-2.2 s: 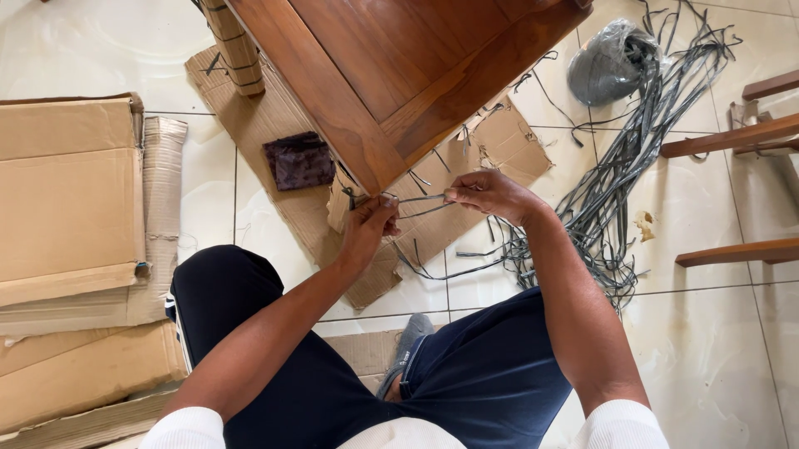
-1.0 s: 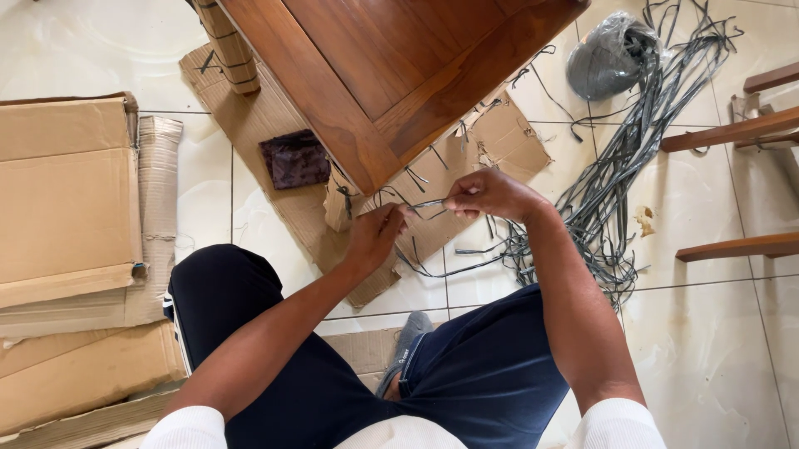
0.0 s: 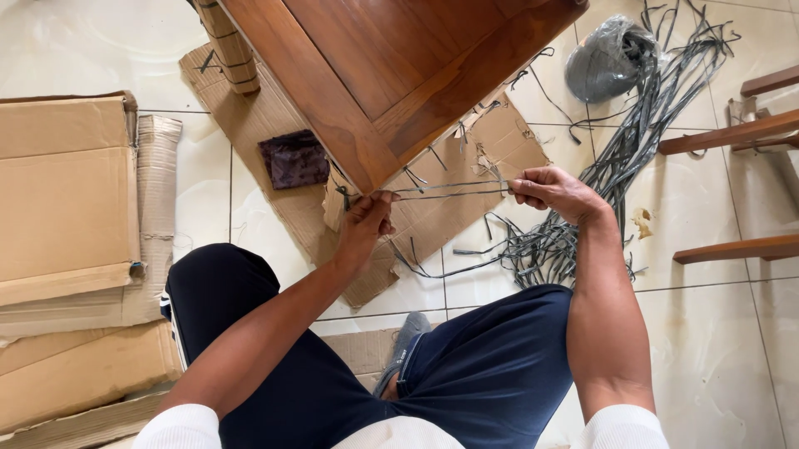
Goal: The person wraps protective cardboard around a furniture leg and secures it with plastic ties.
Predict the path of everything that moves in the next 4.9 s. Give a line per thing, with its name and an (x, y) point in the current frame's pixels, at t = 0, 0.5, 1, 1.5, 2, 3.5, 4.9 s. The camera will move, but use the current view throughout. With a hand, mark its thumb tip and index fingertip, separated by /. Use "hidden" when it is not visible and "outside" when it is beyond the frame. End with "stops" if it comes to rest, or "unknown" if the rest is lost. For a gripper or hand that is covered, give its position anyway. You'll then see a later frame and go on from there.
grey plastic tie strip: (452, 192) (452, 199) (413, 211) (403, 210) (399, 204) (342, 179) (355, 187)
left hand: (386, 197)/(397, 202) (386, 200)/(389, 210) (413, 224)/(412, 229) (389, 212)/(391, 216) (363, 223)/(357, 225) (325, 197)/(320, 199) (327, 198)/(334, 211)
right hand: (513, 183)/(518, 199) (522, 179)/(520, 191) (456, 195)/(446, 174) (415, 197)/(407, 208) (425, 198)/(432, 203) (398, 179)/(399, 184) (378, 206)/(385, 212)

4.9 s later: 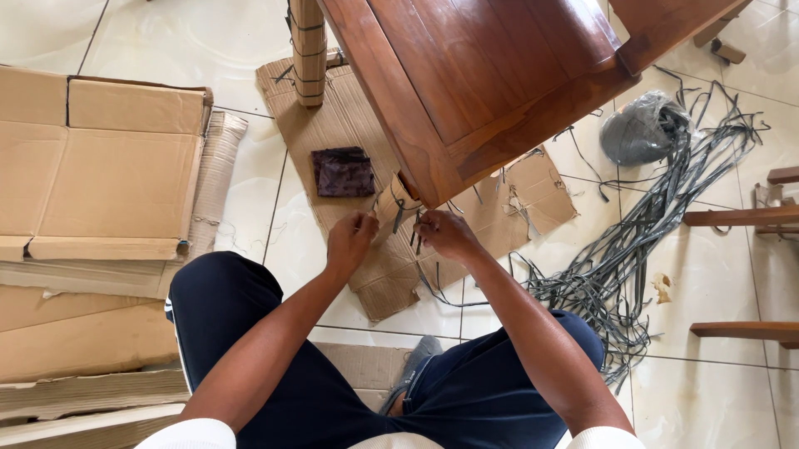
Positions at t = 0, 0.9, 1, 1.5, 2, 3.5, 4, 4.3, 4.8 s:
grey plastic tie strip: (397, 207) (391, 221) (388, 222) (389, 222) (389, 221) (390, 221) (453, 246) (396, 178) (390, 191)
left hand: (371, 213)/(374, 226) (385, 230)/(387, 231) (384, 229)/(388, 230) (384, 226)/(383, 228) (379, 227)/(378, 222) (363, 200)/(370, 208) (359, 187)/(358, 189) (384, 183)/(381, 155) (375, 196)/(373, 195)
right hand: (415, 228)/(421, 235) (403, 232)/(404, 242) (402, 231)/(399, 239) (407, 241)/(402, 237) (408, 242)/(401, 238) (411, 238)/(408, 245) (494, 203)/(489, 203) (430, 195)/(430, 187) (428, 198)/(433, 200)

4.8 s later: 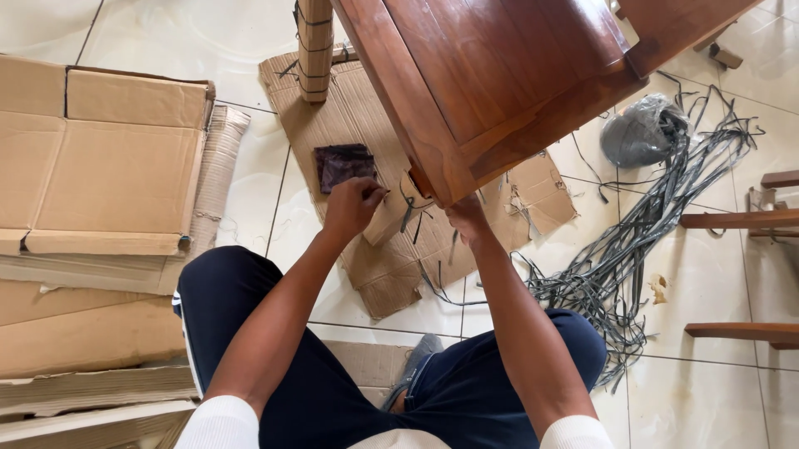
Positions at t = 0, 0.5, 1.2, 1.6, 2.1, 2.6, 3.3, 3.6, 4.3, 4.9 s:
grey plastic tie strip: (397, 187) (388, 229) (398, 240) (398, 236) (396, 234) (397, 232) (399, 229) (400, 229) (401, 233) (394, 222)
left hand: (384, 192)/(381, 190) (385, 238)/(387, 244) (398, 248)/(398, 254) (400, 259)/(398, 258) (389, 261)/(391, 257) (389, 242)/(392, 236) (394, 231)/(396, 238) (395, 235)/(402, 236) (391, 245)/(389, 239) (373, 206)/(364, 210)
right hand: (435, 195)/(440, 197) (420, 246)/(417, 251) (415, 248)/(413, 243) (400, 242)/(399, 246) (400, 245)/(400, 239) (399, 246)/(398, 239) (405, 237)/(405, 243) (403, 241)/(404, 242) (403, 240)/(405, 242) (410, 236)/(412, 239)

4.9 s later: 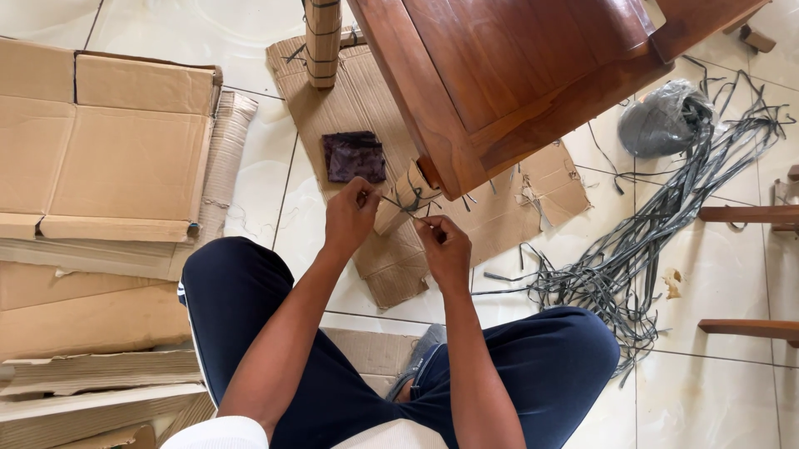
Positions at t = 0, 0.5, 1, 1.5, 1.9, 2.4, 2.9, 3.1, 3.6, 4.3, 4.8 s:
left hand: (379, 191)/(370, 196) (376, 185)/(369, 190) (368, 183)/(368, 188) (392, 214)/(393, 218) (383, 201)/(393, 211) (399, 211)/(396, 214) (397, 210)/(398, 218) (398, 210)/(400, 218) (393, 213)/(392, 220) (394, 202)/(391, 203) (398, 196)/(397, 197)
right hand: (417, 223)/(419, 226) (422, 225)/(417, 222) (423, 228)/(417, 226) (407, 230)/(404, 212) (403, 226)/(403, 217) (403, 229)/(404, 223) (407, 223)/(410, 220) (406, 222)/(411, 220) (400, 227)/(400, 219) (403, 227)/(403, 221) (404, 231)/(405, 230)

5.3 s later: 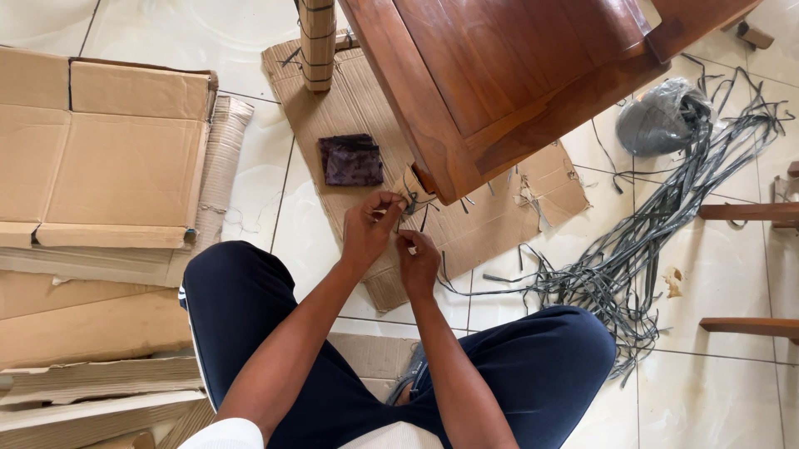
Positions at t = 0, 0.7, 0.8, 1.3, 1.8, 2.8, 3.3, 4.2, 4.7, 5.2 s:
grey plastic tie strip: hidden hidden hidden hidden hidden hidden hidden hidden (551, 301) (530, 298)
left hand: (400, 203)/(400, 202) (394, 226)/(392, 219) (390, 225)/(387, 218) (405, 237)/(392, 230) (420, 300)/(417, 289) outside (391, 347)/(389, 345) (543, 325)/(533, 322) (477, 321)/(472, 317) (469, 314)/(463, 310)
right hand: (400, 238)/(402, 232) (392, 248)/(394, 240) (394, 257)/(396, 249) (426, 292)/(426, 288) (471, 293)/(477, 288) (498, 296)/(517, 281) (511, 289)/(512, 284) (513, 299)/(512, 296) (533, 313)/(537, 306) (515, 302)/(515, 303)

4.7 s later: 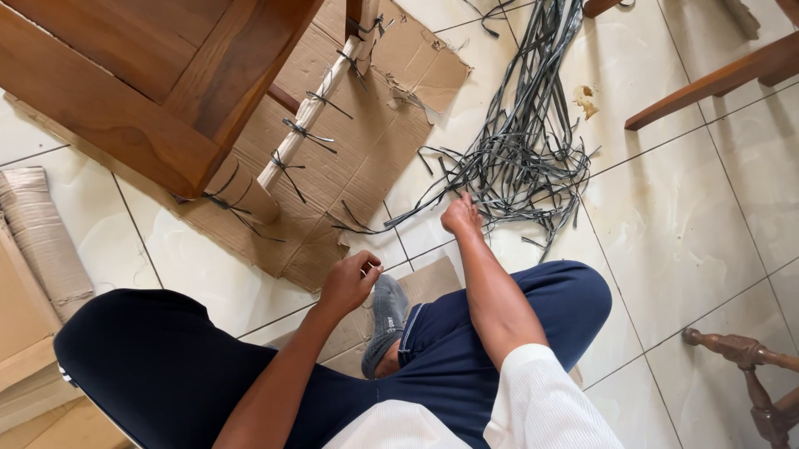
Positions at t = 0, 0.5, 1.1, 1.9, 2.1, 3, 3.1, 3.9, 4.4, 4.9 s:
grey plastic tie strip: (464, 192) (439, 203) (344, 239) (320, 173) (281, 165) (331, 193) (333, 191) (259, 222) (256, 228) (254, 233)
left hand: (379, 267)/(375, 265) (373, 263)/(368, 262) (340, 236)/(348, 241) (246, 236)/(199, 225) (248, 230)/(198, 195) (251, 231)/(194, 176) (251, 231)/(204, 185) (239, 228)/(229, 234) (242, 233)/(241, 230) (235, 240)/(243, 246)
right hand: (454, 213)/(457, 203) (428, 216)/(431, 217) (347, 250)/(345, 245) (323, 175)/(324, 177) (284, 164)/(283, 164) (268, 176)/(264, 166) (274, 178)/(269, 167) (271, 218)/(273, 220) (261, 235)/(262, 241) (265, 241)/(269, 246)

